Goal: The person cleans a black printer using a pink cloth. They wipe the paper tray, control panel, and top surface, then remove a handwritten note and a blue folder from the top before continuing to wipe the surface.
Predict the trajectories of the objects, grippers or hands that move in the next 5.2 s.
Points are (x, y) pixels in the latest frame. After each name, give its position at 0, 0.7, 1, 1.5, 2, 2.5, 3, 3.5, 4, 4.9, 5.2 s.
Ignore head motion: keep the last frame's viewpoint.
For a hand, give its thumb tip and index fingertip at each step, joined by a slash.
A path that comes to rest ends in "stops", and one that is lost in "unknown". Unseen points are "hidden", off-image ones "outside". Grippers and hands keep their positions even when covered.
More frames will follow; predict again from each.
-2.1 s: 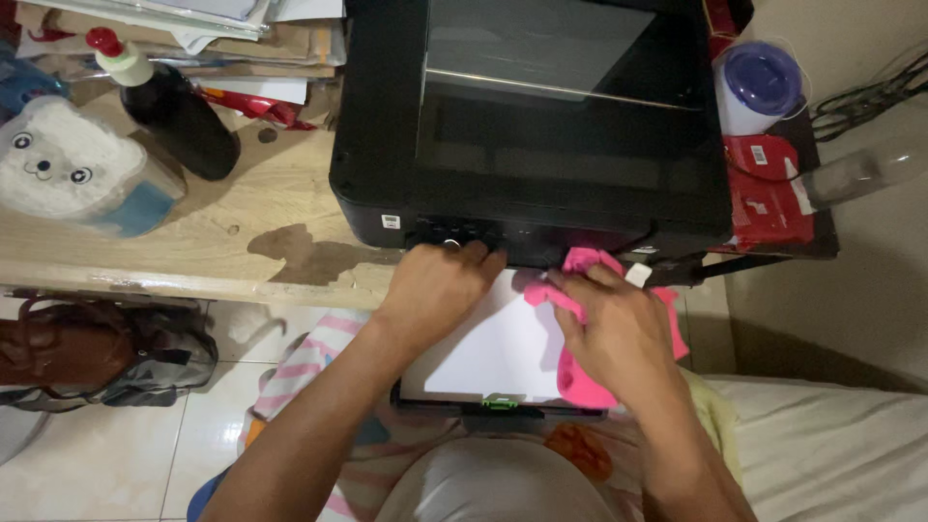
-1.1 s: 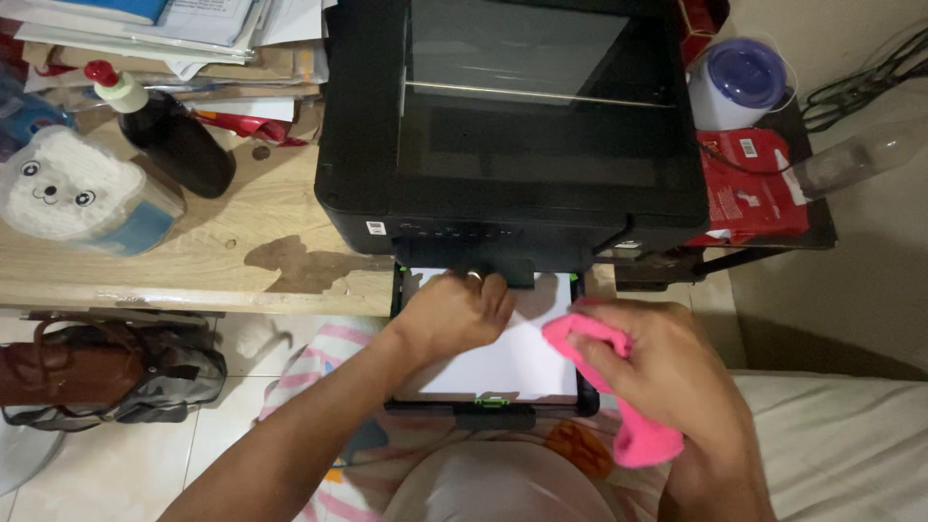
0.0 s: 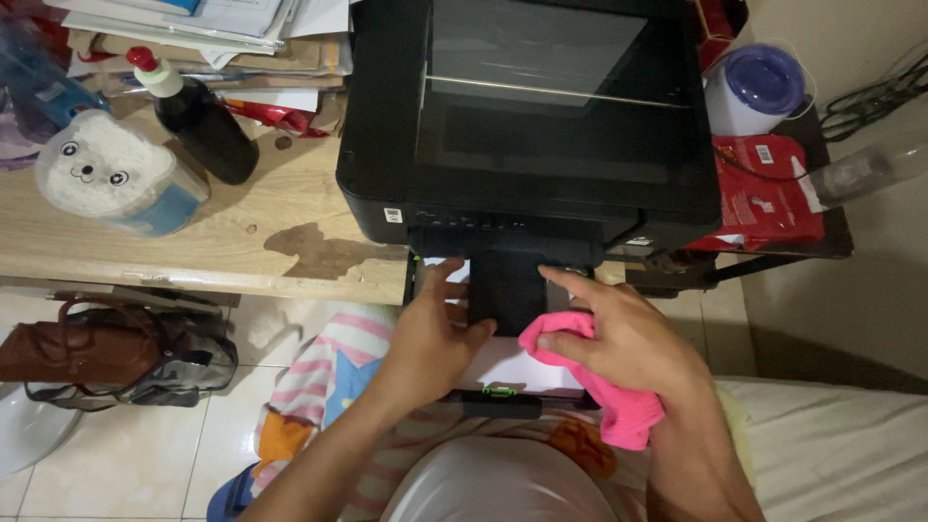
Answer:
pink cloth: (602, 380) (610, 376) (616, 367) (624, 405) (546, 289) (574, 282) (564, 298) (559, 293) (556, 287) (562, 308) (562, 306)
black sliding printer output tray: (508, 293) (509, 290) (506, 294) (501, 302) (501, 317) stops
left hand: (486, 329)/(458, 266) (480, 328)/(475, 301) (494, 372)/(499, 337) (489, 361)/(484, 341) (444, 376)/(463, 351) (454, 361)/(466, 338) (455, 361)/(468, 339) (453, 366)/(470, 332) (454, 364)/(471, 328) (452, 368)/(469, 327) (452, 371)/(468, 329)
right hand: (542, 344)/(542, 264) (552, 342)/(552, 271) (563, 326)/(564, 258) (568, 388)/(531, 345) (534, 269)/(514, 239) (534, 295)/(491, 272) (519, 319)/(475, 298) (528, 280)/(507, 262) (537, 279)/(512, 257) (509, 313)/(492, 303) (501, 320)/(491, 315)

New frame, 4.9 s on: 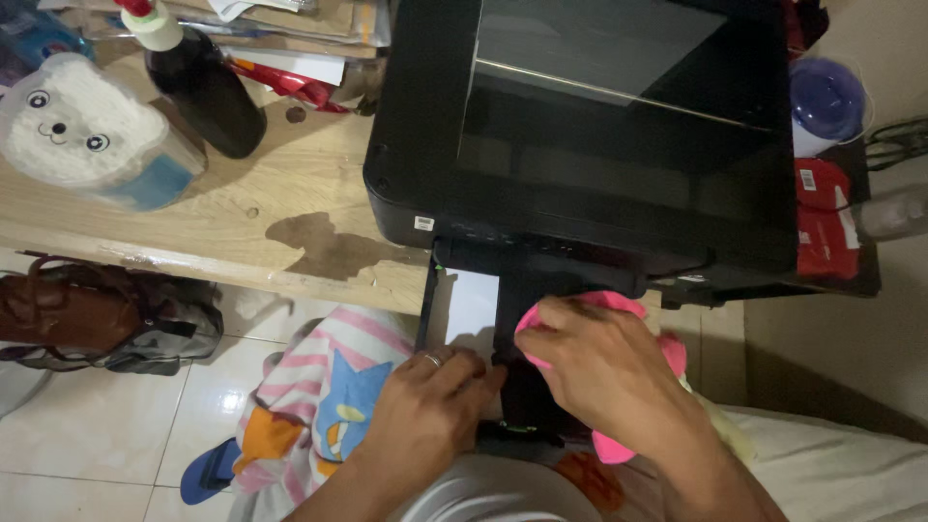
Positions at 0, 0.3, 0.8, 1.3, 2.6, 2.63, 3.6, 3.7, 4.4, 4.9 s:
pink cloth: (606, 355) (607, 353) (605, 356) (614, 410) (608, 417) (611, 418) (600, 368) (603, 369) (607, 398) (609, 391)
left hand: (477, 411)/(501, 369) (476, 414)/(499, 369) (499, 396)/(515, 362) (493, 409)/(518, 363) (480, 385)/(511, 356) (480, 386)/(510, 356) (487, 393)/(504, 371) (485, 393)/(505, 367) (490, 406)/(505, 367) (487, 406)/(509, 362)
right hand: (544, 352)/(525, 338) (535, 360)/(522, 352) (552, 362)/(529, 328) (592, 371)/(554, 337) (573, 368)/(543, 341) (578, 363)/(545, 333) (607, 316)/(594, 282) (613, 307)/(604, 273) (610, 311)/(620, 335) (631, 304)/(643, 314)

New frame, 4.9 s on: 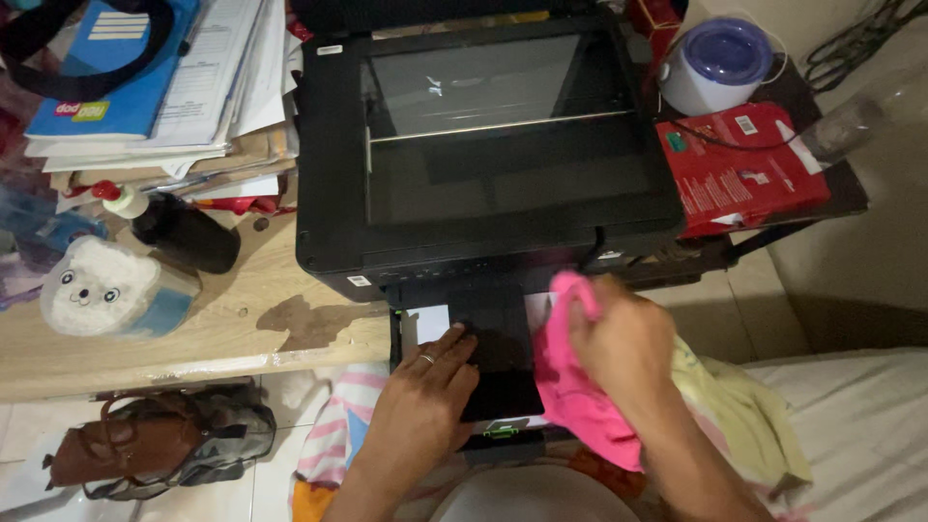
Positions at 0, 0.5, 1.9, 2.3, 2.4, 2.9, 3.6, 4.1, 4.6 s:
pink cloth: (577, 377) (576, 373) (595, 376) (593, 381) (594, 381) (592, 389) (537, 409) (517, 395) (510, 393)
black sliding printer output tray: (496, 349) (496, 349) (496, 326) (492, 328) (495, 326) (485, 292) stops
left hand: (468, 418)/(471, 373) (465, 430)/(470, 381) (488, 347)/(463, 310) (501, 377)/(490, 344) (496, 373)/(488, 344) (481, 312)/(462, 301) (513, 368)/(511, 327) (458, 363)/(464, 330) (472, 379)/(472, 369)
right hand: (573, 292)/(589, 298) (573, 285)/(572, 275) (598, 307)/(590, 281) (597, 311)/(586, 282) (595, 316)/(585, 284) (610, 326)/(597, 294) (565, 330)/(550, 304) (548, 337)/(557, 324) (534, 323)/(537, 306)

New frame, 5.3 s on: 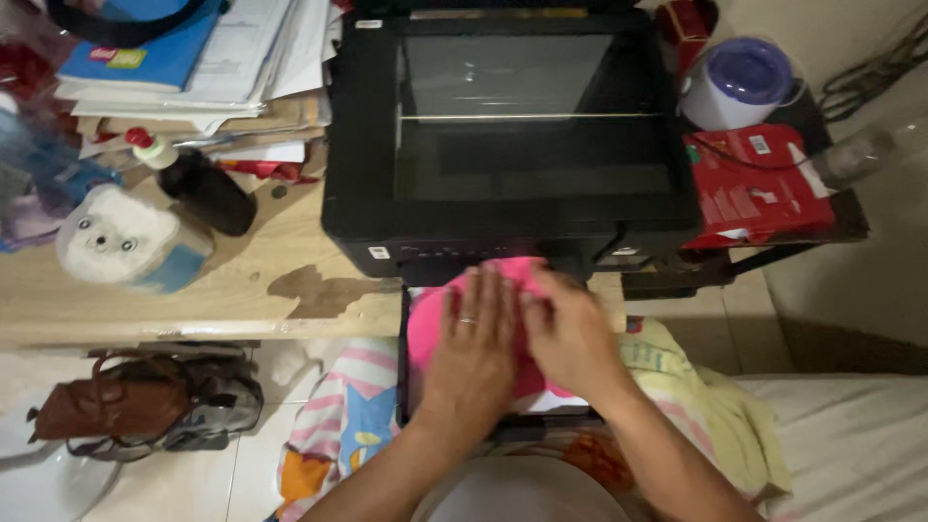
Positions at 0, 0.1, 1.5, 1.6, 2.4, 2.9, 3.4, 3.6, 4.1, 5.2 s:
pink cloth: (493, 325) (499, 329) (622, 300) (622, 302) (647, 360) (706, 342) (658, 335) (659, 341) (732, 301) (696, 242)
black ink tank cover: (658, 239) (658, 239) (664, 228) (664, 230) (661, 268) (668, 275) (661, 266) (663, 267) (665, 277) (657, 264)
left hand: (504, 340)/(505, 280) (493, 329)/(484, 269) (620, 318)/(615, 250) (620, 319)/(618, 253) (622, 355)/(611, 324) (631, 318)/(634, 282) (626, 310)/(630, 278) (624, 309)/(628, 280) (630, 312)/(628, 283) (621, 308)/(624, 274)
right hand: (529, 294)/(525, 269) (521, 298)/(513, 260) (657, 261)/(665, 225) (658, 261)/(667, 229) (653, 345)/(670, 295) (729, 310)/(740, 277) (665, 319)/(682, 276) (667, 322)/(677, 278) (732, 274)/(705, 242) (729, 268)/(682, 240)

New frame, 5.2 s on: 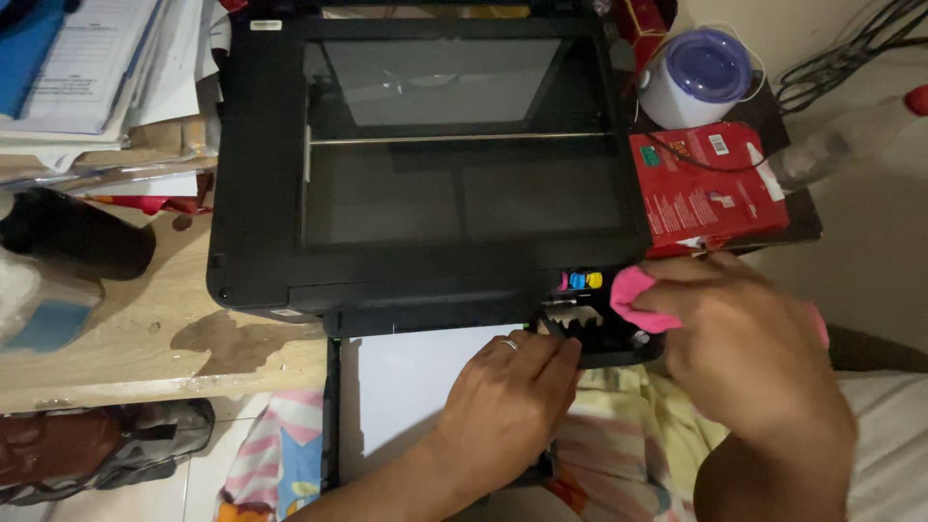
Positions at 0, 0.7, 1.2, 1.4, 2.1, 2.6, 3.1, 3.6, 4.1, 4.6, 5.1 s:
pink cloth: (650, 302) (729, 365) (719, 400) (719, 403) (719, 302) (739, 309) (714, 311) (619, 311) (669, 346) (662, 339) (659, 345)
black ink tank cover: (606, 338) (618, 330) (613, 317) (613, 330) (599, 342) (594, 344) (592, 350) (602, 343) (610, 337) stops
left hand: (568, 385)/(571, 344) (563, 354)/(581, 330) (579, 348)/(581, 317) (574, 358)/(577, 334) (576, 370)/(564, 348) (579, 372)/(561, 350) (577, 375)/(564, 347) (577, 374)/(560, 351) (573, 371)/(560, 350) (573, 374)/(558, 350) (588, 373)/(560, 356)
right hand: (686, 334)/(635, 299) (764, 336)/(719, 278) (733, 358)/(712, 309) (732, 362)/(713, 312) (621, 327)/(601, 308) (624, 320)/(628, 324) (592, 376)/(590, 328) (644, 325)/(604, 310) (681, 318)/(628, 301) (677, 311)/(625, 286) (681, 312)/(623, 276)

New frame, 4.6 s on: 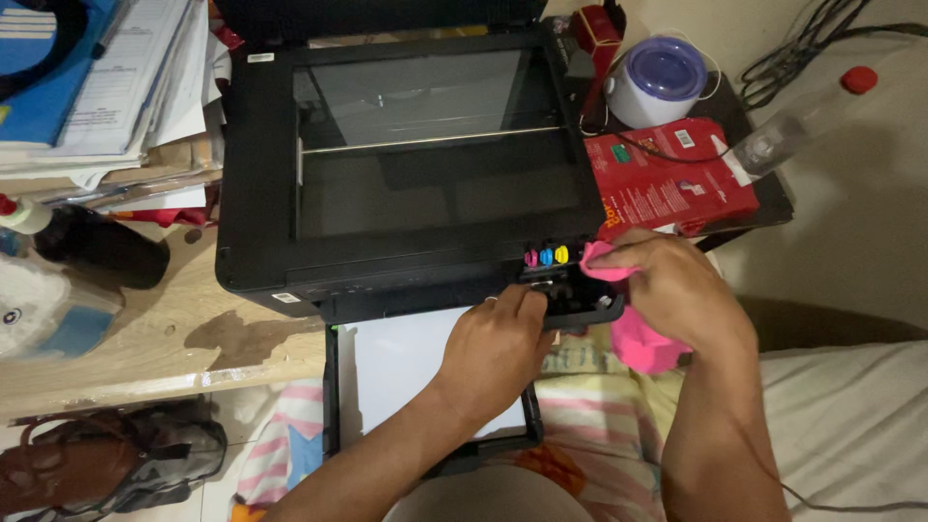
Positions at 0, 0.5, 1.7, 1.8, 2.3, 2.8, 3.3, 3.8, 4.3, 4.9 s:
pink cloth: (631, 307) (623, 308) (668, 286) (669, 287) (666, 285) (660, 291) (660, 288) (657, 293) (638, 293) (636, 301)
black ink tank cover: (580, 306) (580, 306) (547, 299) (542, 300) (545, 300) (539, 303) (541, 301) (536, 308) stops
left hand: (550, 343)/(533, 321) (561, 339)/(535, 325) (547, 343)/(546, 324) (541, 347)/(543, 330) (541, 347)/(551, 316) (536, 353)/(551, 318) (533, 354)/(551, 321) (533, 361)/(548, 336) (534, 359)/(551, 323) (538, 355)/(550, 326)
right hand: (641, 281)/(593, 263) (640, 278)/(586, 249) (567, 282)/(536, 254) (562, 284)/(531, 259) (558, 268)/(537, 246) (553, 283)/(534, 240) (560, 280)/(545, 239) (550, 299)/(531, 277) (562, 284)/(549, 259) (563, 284)/(548, 264)

